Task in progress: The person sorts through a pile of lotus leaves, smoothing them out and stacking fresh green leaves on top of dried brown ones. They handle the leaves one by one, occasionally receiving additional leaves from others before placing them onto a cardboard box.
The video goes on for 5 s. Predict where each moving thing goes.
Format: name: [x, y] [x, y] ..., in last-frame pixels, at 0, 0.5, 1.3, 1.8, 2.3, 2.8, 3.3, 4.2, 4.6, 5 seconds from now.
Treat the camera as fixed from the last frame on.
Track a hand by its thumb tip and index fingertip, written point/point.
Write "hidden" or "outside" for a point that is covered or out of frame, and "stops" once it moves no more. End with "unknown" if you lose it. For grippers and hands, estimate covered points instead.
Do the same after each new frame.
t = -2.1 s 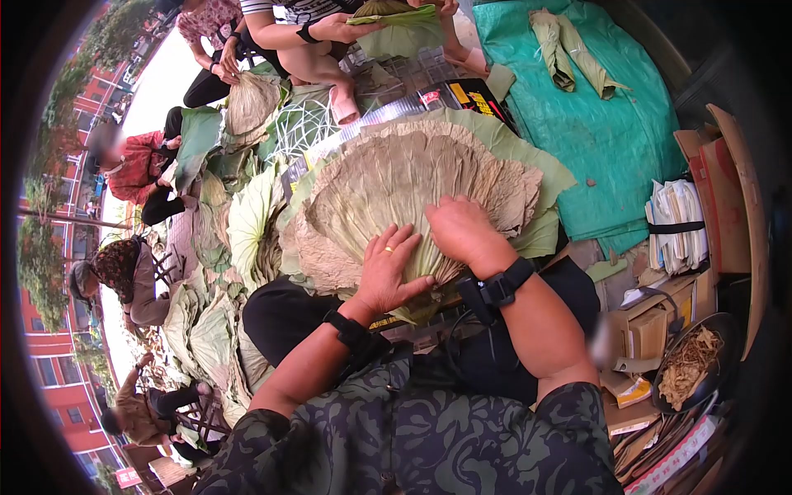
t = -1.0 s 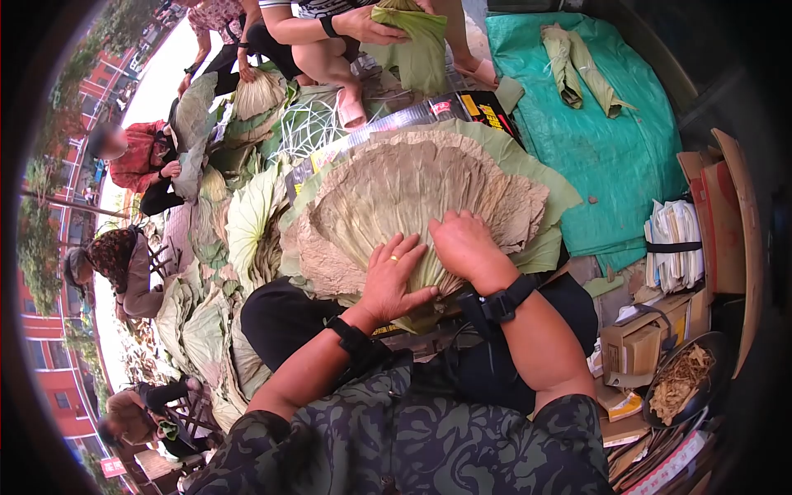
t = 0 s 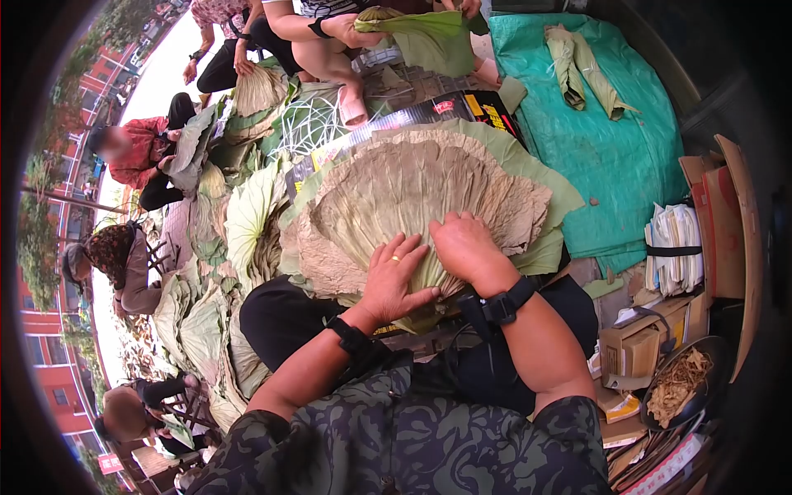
right hand: [442, 240]/[442, 232] [442, 240]/[443, 233] [443, 242]/[442, 233] [441, 252]/[440, 231] [433, 249]/[437, 230] [433, 257]/[436, 235] unknown

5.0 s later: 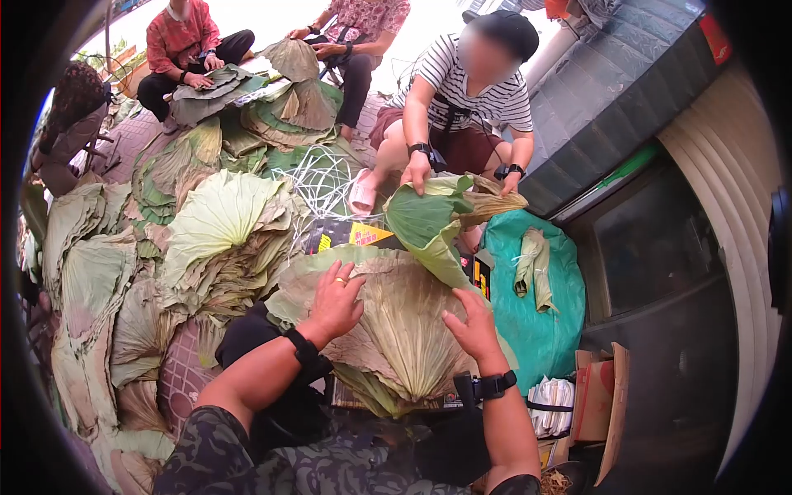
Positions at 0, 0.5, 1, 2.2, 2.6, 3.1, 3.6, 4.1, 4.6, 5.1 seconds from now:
large fresh green lotus leaf: [427, 226] [439, 215] [528, 228] [438, 295] [428, 313] [412, 310] [401, 306] [336, 275] stops
dried brown lotus leaf: hidden hidden hidden hidden hidden [439, 212] [439, 212] [432, 208] [486, 229] [412, 315]
left hand: [361, 304]/[363, 281] [360, 288]/[360, 269] [386, 328]/[388, 314] [382, 303]/[388, 287] [377, 323]/[378, 321] [348, 299]/[347, 298] [311, 277]/[294, 259] [371, 298]/[372, 280] [401, 314]/[408, 306] [385, 312]/[391, 288]
right hand: [443, 316]/[457, 290] [433, 244]/[438, 238] [590, 268]/[586, 258] [486, 324]/[493, 313] [450, 367]/[466, 362] [481, 364]/[508, 363] [427, 353]/[438, 338] [404, 221]/[419, 204] [499, 268]/[505, 258] [443, 332]/[444, 317]

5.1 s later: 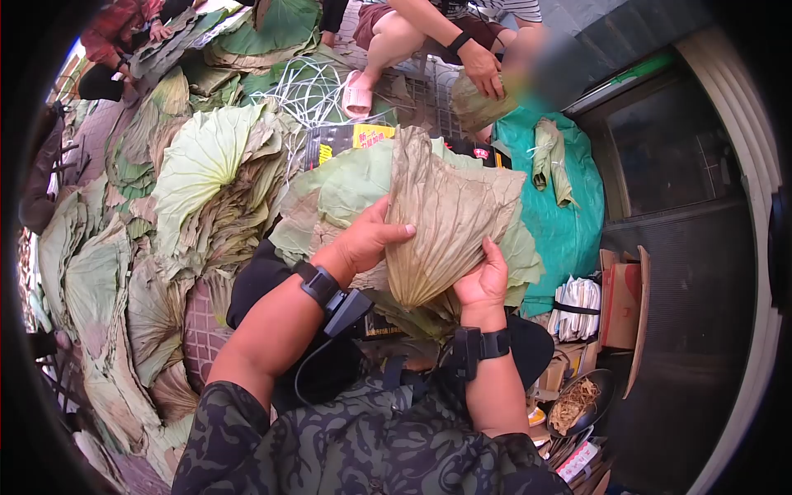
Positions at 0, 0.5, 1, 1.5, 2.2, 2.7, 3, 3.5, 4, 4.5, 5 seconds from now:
dried brown lotus leaf: [443, 220] [455, 216] [442, 222] [402, 173] [402, 173] [402, 173] [402, 173] [402, 173] [402, 173] [402, 173] hidden
pale green and tan lotus leaf: hidden hidden [460, 107] [460, 107] [469, 97] [414, 207] [464, 200] [459, 225] [448, 227] stops
olive green veined lotus leaf: hidden hidden hidden hidden hidden hidden hidden [484, 102] [484, 102] [484, 102] [468, 102]
left hand: [414, 223]/[413, 191] [403, 225]/[399, 191] [405, 233]/[403, 210] [386, 196]/[369, 163] [425, 211]/[425, 193] [407, 218]/[412, 191] [407, 205]/[397, 166] [411, 238]/[411, 201] [405, 223]/[389, 184] [406, 221]/[408, 196] [425, 206]/[427, 189]
right hand: [481, 237]/[479, 219] [494, 237]/[508, 232] [463, 241]/[486, 218] [439, 236]/[460, 204] [496, 104]/[505, 84] [452, 231]/[446, 211] [488, 229]/[508, 207] [491, 238]/[516, 227] unknown

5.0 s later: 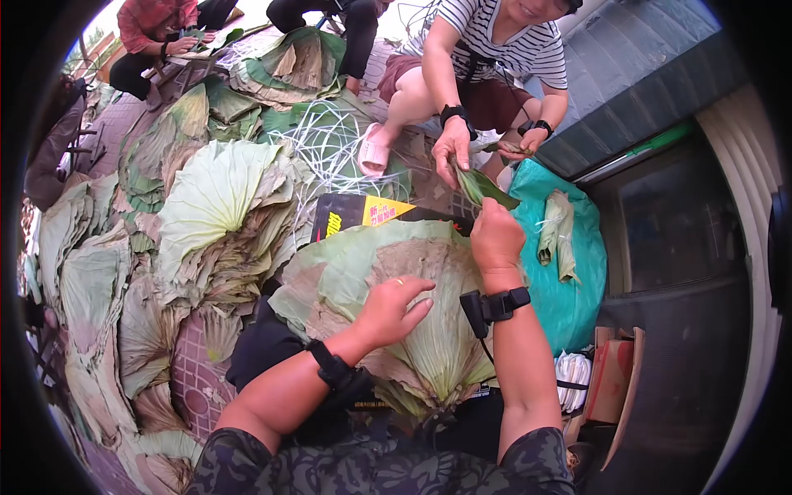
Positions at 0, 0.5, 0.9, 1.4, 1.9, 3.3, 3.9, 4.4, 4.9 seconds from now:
olive green veined lotus leaf: [485, 188] [413, 279] [420, 295] [460, 279] [454, 312] [438, 321] stops
small grey-green lotus leaf: hidden hidden hidden hidden [477, 190] [477, 190] [496, 198] [473, 305] [460, 299]
left hand: [427, 306]/[431, 287] [411, 294]/[437, 298] [434, 346]/[444, 306] [426, 321]/[424, 279] [425, 312]/[429, 288] [409, 337]/[412, 304] [417, 316]/[419, 290] [417, 325]/[420, 312] [421, 337]/[424, 304]
right hand: [482, 213]/[484, 209] [403, 347]/[413, 317] [438, 390]/[443, 306] [444, 358]/[453, 325] [496, 337]/[504, 318] [448, 315]/[463, 285] [523, 210]/[522, 199] [476, 365]/[480, 352] [448, 345]/[468, 317]

